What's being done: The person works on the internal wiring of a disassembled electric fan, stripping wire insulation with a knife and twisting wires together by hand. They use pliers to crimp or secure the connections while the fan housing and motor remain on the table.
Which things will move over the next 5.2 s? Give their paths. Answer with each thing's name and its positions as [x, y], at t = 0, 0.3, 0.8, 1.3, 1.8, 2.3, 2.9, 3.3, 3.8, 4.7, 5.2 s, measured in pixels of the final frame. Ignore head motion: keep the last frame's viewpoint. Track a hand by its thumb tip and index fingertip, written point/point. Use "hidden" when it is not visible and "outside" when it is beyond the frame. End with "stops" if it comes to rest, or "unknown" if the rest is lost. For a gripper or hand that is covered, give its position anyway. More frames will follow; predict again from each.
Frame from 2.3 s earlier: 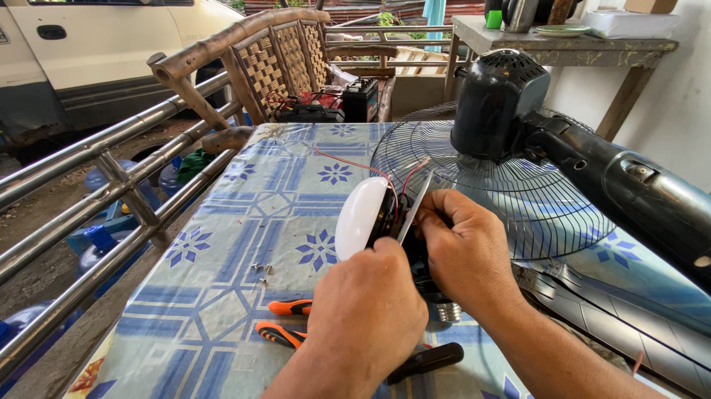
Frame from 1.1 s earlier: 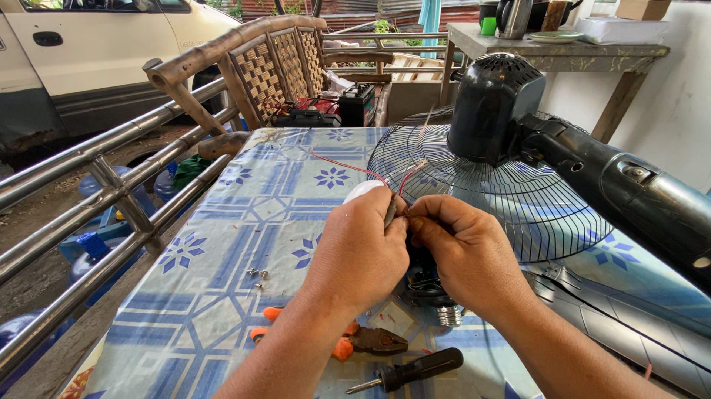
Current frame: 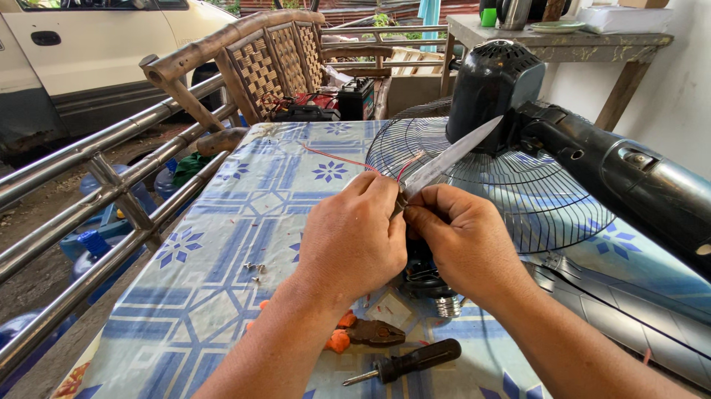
knife with wooden handle: [430, 172] [421, 166] [415, 169] [404, 164] [415, 211] [414, 208] [415, 209] [412, 205] [405, 194] [364, 212] [417, 177]
white-domed black lamp assembly with red wires: [409, 244] [408, 239] [409, 241] [404, 240] [379, 218] [373, 218] [373, 221] [373, 220] [368, 217] [399, 240] [395, 242]
left hand: [396, 215]/[389, 203] [390, 209]/[385, 202] [387, 210]/[382, 209] [390, 200]/[381, 205] [411, 250]/[398, 259] [409, 252]/[397, 216] [410, 254]/[393, 217] [406, 245]/[401, 219] [403, 234]/[404, 229] [383, 221]/[380, 215] [390, 215]/[387, 203]

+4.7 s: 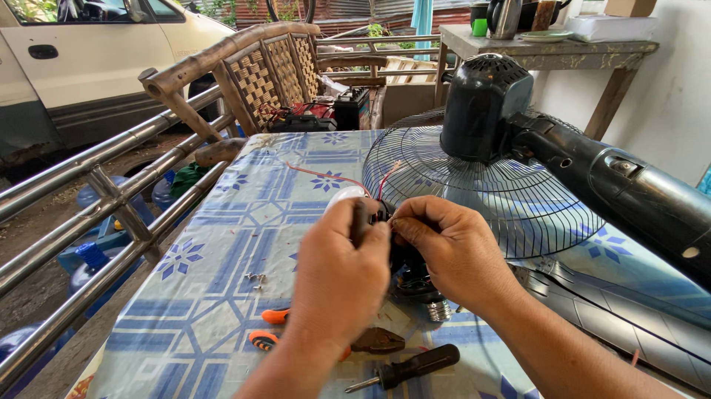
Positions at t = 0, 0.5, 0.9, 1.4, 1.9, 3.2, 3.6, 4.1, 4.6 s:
knife with wooden handle: [361, 219] [412, 185] [412, 179] [408, 176] [419, 181] [311, 232] [311, 251] [312, 279] [312, 314]
white-domed black lamp assembly with red wires: [396, 246] [391, 248] [388, 249] [385, 250] [397, 255] [367, 241] [370, 244] [395, 260] [389, 258]
left hand: [379, 227]/[376, 222] [386, 222]/[384, 210] [393, 210]/[382, 212] [387, 202]/[377, 210] [385, 226]/[376, 204] [314, 275]/[304, 260] [323, 266]/[314, 236] [378, 271]/[394, 255] [389, 239]/[379, 235]
right hand: [400, 226]/[395, 232] [405, 225]/[394, 225] [400, 221]/[392, 223] [390, 230]/[387, 228] [397, 225]/[385, 218] [407, 235]/[399, 232] [408, 231]/[400, 233] [410, 225]/[409, 230] [411, 225]/[406, 227]

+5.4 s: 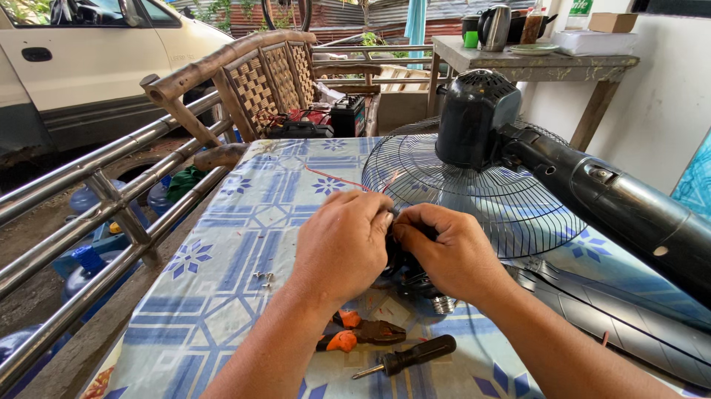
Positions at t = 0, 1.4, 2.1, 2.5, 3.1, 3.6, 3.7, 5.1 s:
left hand: [386, 219]/[386, 216] [394, 235]/[390, 226] [390, 234]/[388, 227] [389, 229]/[386, 226] stops

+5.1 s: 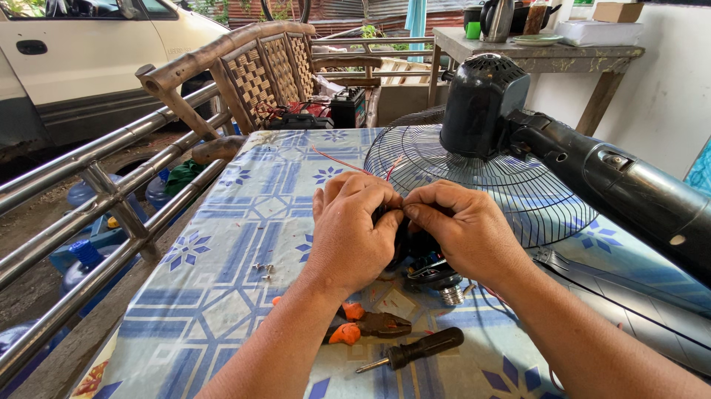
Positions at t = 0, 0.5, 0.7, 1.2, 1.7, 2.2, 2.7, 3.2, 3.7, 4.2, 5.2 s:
white-domed black lamp assembly with red wires: [401, 239] [401, 238] [403, 239] [398, 237] [401, 236] [389, 230] [387, 228] [397, 233] [399, 235] [375, 225] [372, 225]
left hand: [396, 216]/[397, 208] [398, 214]/[394, 214] [391, 215]/[390, 215] [385, 211]/[386, 213] [398, 221]/[396, 206] [386, 221]/[382, 216] [380, 215]/[379, 211] [391, 211]/[388, 206] [388, 216]/[385, 208] [323, 172]/[313, 139] [340, 311]/[332, 301]
right hand: [411, 210]/[405, 211] [413, 210]/[405, 210] [411, 208]/[403, 211] [407, 219]/[403, 211] [409, 209]/[403, 211] [414, 213]/[405, 207] [413, 219]/[404, 207] [412, 218]/[410, 204] [409, 215]/[411, 189] [409, 212]/[409, 201] [395, 217]/[397, 208]

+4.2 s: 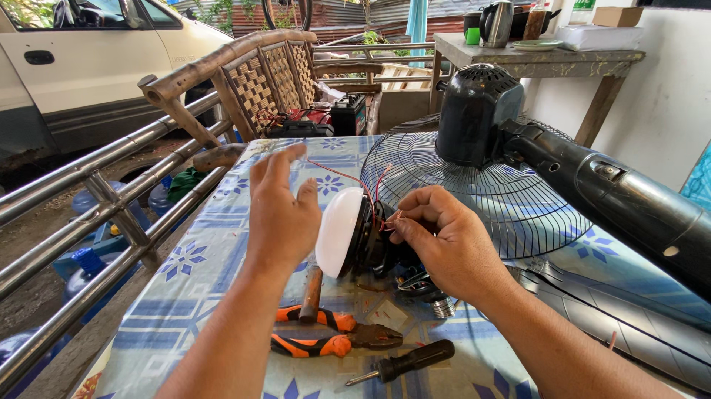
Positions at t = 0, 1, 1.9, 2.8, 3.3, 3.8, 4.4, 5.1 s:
white-domed black lamp assembly with red wires: [367, 237] [362, 238] [389, 244] [387, 237] [388, 235] [388, 236] [388, 244] [392, 246]
left hand: [315, 184]/[305, 152] [329, 325]/[322, 315] [378, 225]/[377, 218] [371, 231]/[367, 231] [365, 232]/[363, 232] [368, 233]/[367, 231] [377, 233]/[375, 228] [375, 231]/[375, 221]
right hand: [400, 224]/[400, 213] [386, 229]/[389, 220] [395, 226]/[392, 219] [406, 214]/[414, 195] [406, 205]/[415, 202] [401, 211]/[408, 205] [391, 231]/[389, 206] [398, 230]/[393, 216]

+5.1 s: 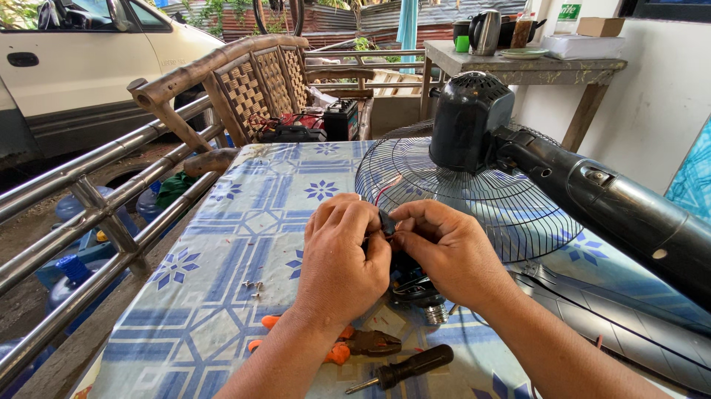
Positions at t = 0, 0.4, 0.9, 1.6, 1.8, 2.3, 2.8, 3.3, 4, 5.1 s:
left hand: [376, 237]/[376, 227] [386, 239]/[389, 218] [387, 240]/[389, 221] [387, 236]/[387, 230] [387, 239]/[385, 225] [382, 237]/[378, 223] [376, 234]/[376, 226] [390, 255]/[382, 233] [380, 220]/[379, 217] [383, 225]/[382, 222]
right hand: [399, 236]/[393, 222] [402, 236]/[401, 229] [401, 230]/[399, 225] [405, 227]/[407, 211] [403, 228]/[405, 210] [403, 232]/[402, 213] [399, 239]/[393, 233] [402, 225]/[397, 223] stops

